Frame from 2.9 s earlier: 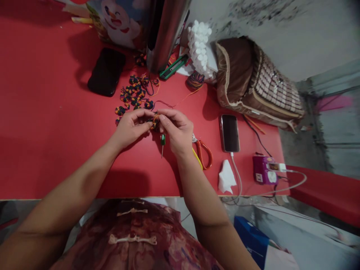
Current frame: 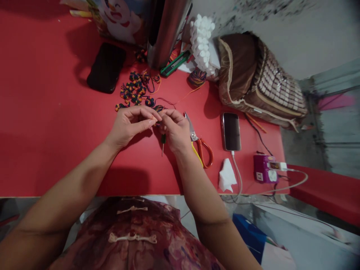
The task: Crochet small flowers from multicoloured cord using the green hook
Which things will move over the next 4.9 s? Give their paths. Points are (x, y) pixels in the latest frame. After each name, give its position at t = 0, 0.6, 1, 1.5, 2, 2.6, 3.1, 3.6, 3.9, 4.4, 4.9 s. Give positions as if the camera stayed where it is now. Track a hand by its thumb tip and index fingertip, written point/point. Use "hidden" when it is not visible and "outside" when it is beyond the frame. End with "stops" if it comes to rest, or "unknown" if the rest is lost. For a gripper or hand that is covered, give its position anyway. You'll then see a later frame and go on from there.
small multicoloured crocheted flower: (157, 124) (153, 121) (154, 120) (153, 122) (151, 121) (151, 122) (150, 122) (149, 123) (150, 121) (150, 119) (146, 116)
left hand: (155, 121)/(154, 123) (163, 124)/(153, 121) (157, 119)/(151, 115) (157, 120)/(151, 117) (153, 119)/(143, 118) (154, 115)/(146, 118) (153, 116)/(154, 116) (154, 115)/(152, 114) (153, 113)/(152, 112) (150, 111)/(149, 111) (146, 106)/(143, 108)
right hand: (157, 111)/(160, 115) (151, 121)/(151, 120) (156, 118)/(155, 107) (155, 117)/(154, 118) (154, 118)/(154, 119) (153, 115)/(152, 114) (150, 117)/(152, 121) (150, 117)/(152, 116) (155, 115)/(156, 119) (162, 112)/(164, 117) (164, 114)/(164, 117)

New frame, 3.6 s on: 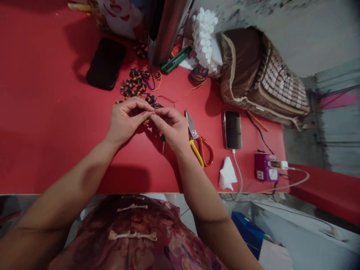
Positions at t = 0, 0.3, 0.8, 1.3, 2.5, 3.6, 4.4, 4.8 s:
small multicoloured crocheted flower: (150, 121) (151, 118) (150, 116) (146, 113) (150, 116) (155, 119) (157, 132) (159, 131)
left hand: (155, 112)/(153, 112) (154, 110)/(152, 110) (151, 108)/(149, 108) (147, 103)/(144, 105) (154, 108)/(148, 109) (158, 118)/(154, 111) (162, 134)/(163, 133) (161, 133)/(162, 128)
right hand: (151, 114)/(153, 114) (156, 112)/(157, 116) (162, 110)/(165, 114) (165, 111)/(165, 114) (165, 110)/(164, 114) (156, 111)/(156, 113) (157, 132)/(151, 129) (160, 129)/(159, 131)

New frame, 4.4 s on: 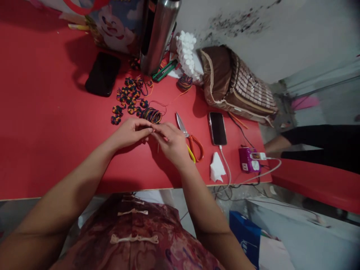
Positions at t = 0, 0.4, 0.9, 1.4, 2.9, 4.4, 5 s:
small multicoloured crocheted flower: (152, 132) (153, 130) (153, 128) (147, 121) (148, 120) (149, 118) (148, 117)
scissors with yellow and red handles: (188, 138) (188, 138) (188, 138) (186, 138) (168, 141) (168, 149) (167, 149)
left hand: (156, 133)/(157, 133) (156, 132)/(156, 128) (156, 129)/(153, 126) (148, 120)/(143, 116) (151, 124)/(144, 118) (148, 119)/(146, 113) (148, 118)/(144, 113)
right hand: (152, 132)/(146, 129) (154, 129)/(154, 131) (168, 129)/(166, 126) (187, 149)/(188, 135) (152, 149)/(166, 139) (165, 155)/(158, 153) (156, 156)/(157, 153)

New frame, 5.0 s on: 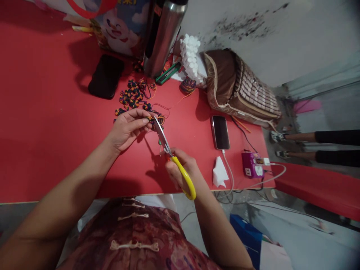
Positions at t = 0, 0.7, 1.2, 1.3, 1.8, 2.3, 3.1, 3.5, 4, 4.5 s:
scissors with yellow and red handles: (170, 154) (194, 141) (193, 137) stops
right hand: (159, 162)/(160, 157) (183, 142)/(191, 139) (163, 130)/(165, 125) (145, 127)/(152, 125) (148, 120)/(153, 122) (149, 119)/(153, 121) (153, 119)/(154, 121) (153, 122)/(155, 124) (151, 118)/(154, 122) (150, 118)/(154, 123)

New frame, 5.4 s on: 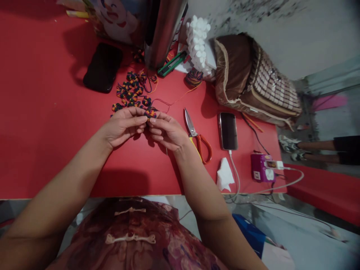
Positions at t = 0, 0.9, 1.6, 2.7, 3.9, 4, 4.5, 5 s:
left hand: (151, 119)/(147, 115) (149, 117)/(144, 119) (153, 125)/(148, 123) (136, 99)/(132, 105) (154, 112)/(143, 116) (154, 115)/(145, 117) (153, 116)/(144, 116) (152, 115)/(141, 117)
right hand: (148, 119)/(154, 120) (149, 117)/(154, 119) (148, 116)/(157, 123) (152, 110)/(162, 121) (147, 118)/(150, 113) (147, 118)/(150, 114) (153, 112)/(155, 115) (153, 110)/(156, 115)

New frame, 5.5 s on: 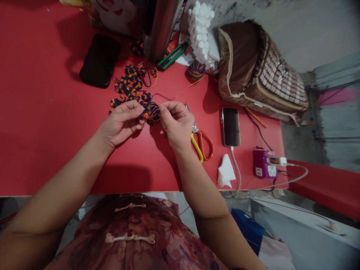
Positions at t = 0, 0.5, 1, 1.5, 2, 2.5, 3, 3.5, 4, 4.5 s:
small multicoloured crocheted flower: (144, 116) (129, 102) (142, 112) (146, 116) (142, 108) (148, 113) (149, 114) (148, 114) (150, 115) (150, 118)
left hand: (149, 107)/(137, 110) (128, 95)/(126, 99) (144, 104)/(136, 108) (149, 112)/(140, 114) (144, 98)/(137, 104) (151, 109)/(142, 110) (150, 113)/(144, 110) (149, 108)/(144, 106) (154, 120)/(145, 116) (152, 117)/(146, 119)
right hand: (157, 102)/(161, 108) (165, 97)/(166, 104) (160, 101)/(161, 104) (149, 109)/(153, 112) (201, 85)/(190, 103) (148, 113)/(151, 110) (147, 117)/(151, 105) (150, 116)/(152, 105) (150, 117)/(151, 108) (151, 116)/(151, 109)

